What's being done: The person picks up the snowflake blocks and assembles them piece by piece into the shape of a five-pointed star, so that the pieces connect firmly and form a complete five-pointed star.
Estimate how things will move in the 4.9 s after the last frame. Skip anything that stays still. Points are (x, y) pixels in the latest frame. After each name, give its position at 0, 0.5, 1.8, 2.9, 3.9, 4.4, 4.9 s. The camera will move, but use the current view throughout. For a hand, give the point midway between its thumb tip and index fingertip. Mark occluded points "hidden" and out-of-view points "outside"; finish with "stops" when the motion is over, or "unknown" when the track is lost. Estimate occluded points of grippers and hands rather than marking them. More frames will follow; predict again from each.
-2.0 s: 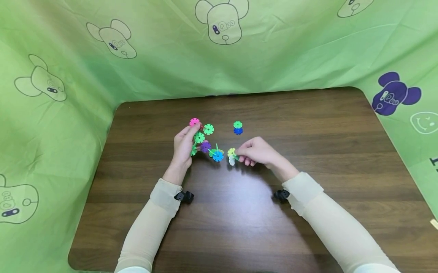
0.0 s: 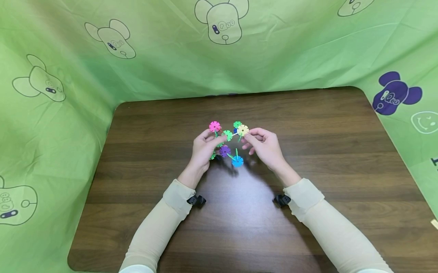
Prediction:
multicolored snowflake block assembly: (224, 145) (225, 145) (226, 145) (220, 139) (215, 137) (218, 136) (221, 135)
yellow, white and green snowflake piece: (242, 132) (243, 135) (244, 133) (235, 124) (228, 123) (231, 120) (231, 116)
left hand: (236, 134) (236, 134) (238, 137) (230, 128) (224, 127) (227, 126) (230, 126)
right hand: (256, 136) (257, 140) (256, 133) (255, 120) (249, 125) (255, 124) (253, 131)

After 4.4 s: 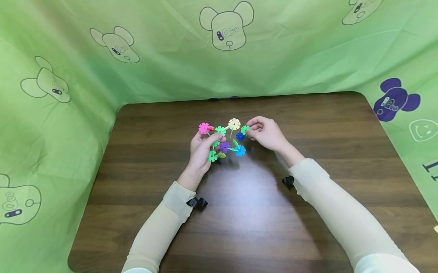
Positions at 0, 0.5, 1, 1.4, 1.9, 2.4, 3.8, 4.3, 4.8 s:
multicolored snowflake block assembly: (222, 141) (224, 140) (227, 141) (231, 142) (236, 146) (239, 150) (231, 151) (215, 158) (205, 180)
yellow, white and green snowflake piece: (234, 125) (235, 121) (237, 122) (238, 122) (235, 122) (232, 130) (219, 134) (203, 138) (203, 156)
green snowflake disc: (245, 130) (242, 137) (242, 136) (243, 137) (245, 135) (245, 138) (235, 138) (216, 145) (210, 170)
left hand: (230, 131) (233, 131) (236, 133) (238, 135) (239, 135) (247, 134) (243, 137) (225, 144) (220, 166)
right hand: (258, 128) (256, 136) (255, 135) (255, 134) (258, 133) (258, 138) (250, 138) (248, 133) (234, 143)

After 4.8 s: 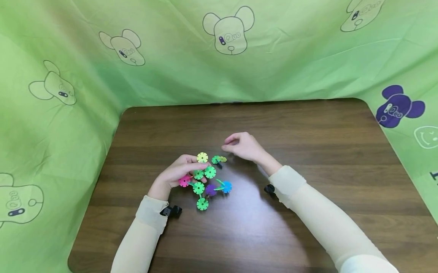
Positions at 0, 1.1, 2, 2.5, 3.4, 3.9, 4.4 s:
multicolored snowflake block assembly: (204, 181) (207, 181) (219, 162) (225, 161) (227, 162) (222, 155) (223, 157)
yellow, white and green snowflake piece: (203, 158) (204, 158) (209, 141) (214, 141) (214, 144) (204, 141) (206, 142)
green snowflake disc: (210, 172) (213, 171) (222, 151) (228, 148) (230, 150) (220, 144) (223, 145)
green, yellow and blue snowflake piece: (218, 161) (224, 162) (240, 145) (243, 144) (242, 145) (232, 137) (234, 139)
left hand: (220, 168) (221, 167) (230, 149) (238, 147) (241, 150) (230, 144) (231, 143)
right hand: (235, 145) (236, 161) (255, 148) (257, 147) (257, 150) (260, 136) (253, 141)

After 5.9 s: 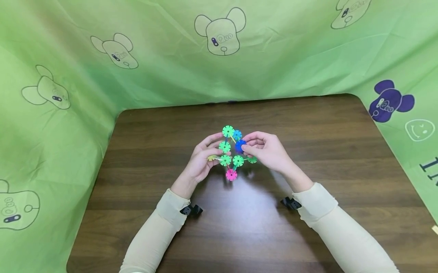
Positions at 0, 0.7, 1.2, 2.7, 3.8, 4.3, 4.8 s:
multicolored snowflake block assembly: (231, 154) (230, 156) (232, 159) (230, 175) (234, 163) stops
yellow, white and green snowflake piece: (213, 158) (216, 162) (218, 171) (205, 176) (212, 170) stops
green snowflake disc: (225, 146) (224, 152) (226, 157) (219, 169) (223, 160) (224, 162) (226, 163)
green, yellow and blue snowflake piece: (229, 133) (225, 137) (223, 142) (223, 152) (220, 144) (221, 145) (223, 146)
dark blue snowflake disc: (240, 146) (237, 148) (238, 149) (233, 163) (234, 148) (235, 151) (237, 151)
left hand: (234, 142) (238, 142) (239, 146) (242, 162) (243, 150) stops
right hand: (254, 145) (250, 147) (251, 148) (250, 163) (254, 147) (256, 148) (258, 152)

